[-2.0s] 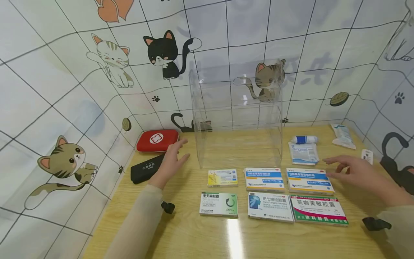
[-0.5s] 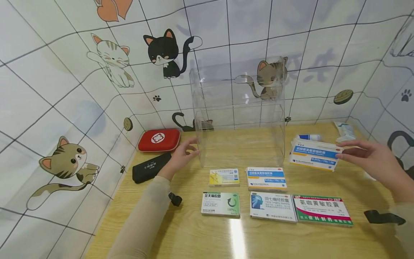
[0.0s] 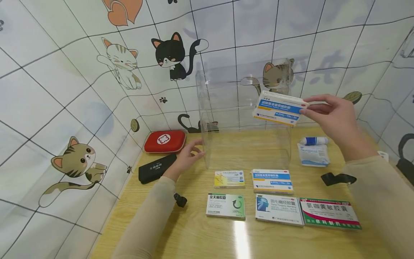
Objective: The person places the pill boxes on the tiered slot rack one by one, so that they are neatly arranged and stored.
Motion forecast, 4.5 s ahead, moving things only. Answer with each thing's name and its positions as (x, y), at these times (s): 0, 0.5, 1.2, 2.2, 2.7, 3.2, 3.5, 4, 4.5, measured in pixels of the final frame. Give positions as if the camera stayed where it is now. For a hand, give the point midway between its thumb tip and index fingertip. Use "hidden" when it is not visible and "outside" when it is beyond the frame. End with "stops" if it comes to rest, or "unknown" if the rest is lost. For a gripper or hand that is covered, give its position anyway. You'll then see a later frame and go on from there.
blue, white and orange pill box: (280, 109) (241, 74) (221, 74) stops
red, green and white pill box: (330, 214) (330, 214) (330, 214) (330, 214) (330, 214) (329, 212) (331, 211) (332, 193) (315, 133)
right hand: (306, 105) (263, 72) (239, 66) (296, 145) (325, 183) (347, 207) (349, 210) (356, 189) (343, 131)

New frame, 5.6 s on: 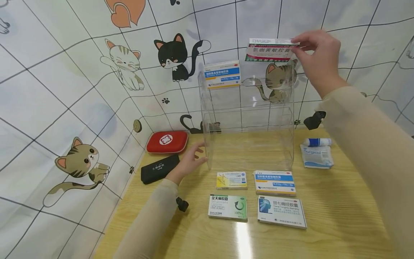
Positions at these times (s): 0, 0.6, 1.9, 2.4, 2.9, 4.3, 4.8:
red, green and white pill box: (271, 50) (267, 71) stops
blue, white and orange pill box: (275, 183) (275, 183) (275, 183) (275, 182) (278, 180) (232, 87) (224, 97)
right hand: (295, 44) (290, 60) (294, 172) (292, 180) (296, 174) (251, 83) (242, 90)

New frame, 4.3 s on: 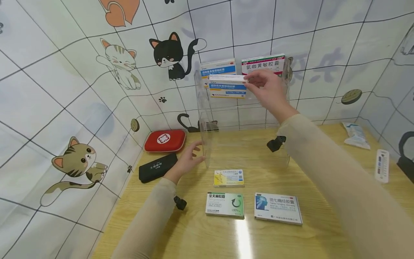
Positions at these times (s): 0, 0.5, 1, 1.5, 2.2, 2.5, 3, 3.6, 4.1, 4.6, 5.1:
blue, white and orange pill box: (228, 86) (220, 95) stops
white pill box with blue head picture: (278, 209) (278, 209) (278, 209) (278, 209) (278, 209) (278, 207) (278, 210) (275, 166) (266, 102) (266, 75) (262, 90)
right hand: (247, 81) (238, 88) (253, 127) (287, 178) (295, 209) (296, 204) (298, 204) (298, 162) (291, 97) (289, 69) (283, 81)

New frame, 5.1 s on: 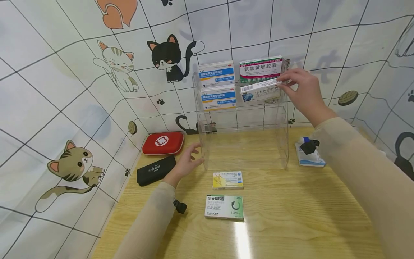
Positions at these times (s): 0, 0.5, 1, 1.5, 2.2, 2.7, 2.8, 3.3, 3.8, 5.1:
small yellow and white pill box: (228, 180) (228, 180) (228, 180) (228, 180) (229, 183) (229, 155) (229, 146) (225, 114) (221, 121) (221, 120)
right hand: (281, 83) (275, 106) (252, 163) (243, 178) (244, 179) (246, 152) (245, 143) (242, 112) (236, 116) (243, 202)

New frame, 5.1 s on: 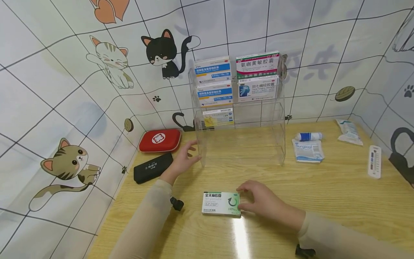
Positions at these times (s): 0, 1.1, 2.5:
green and white pill box: (221, 204) (231, 193) (258, 111)
right hand: (240, 199) (251, 188) (278, 105)

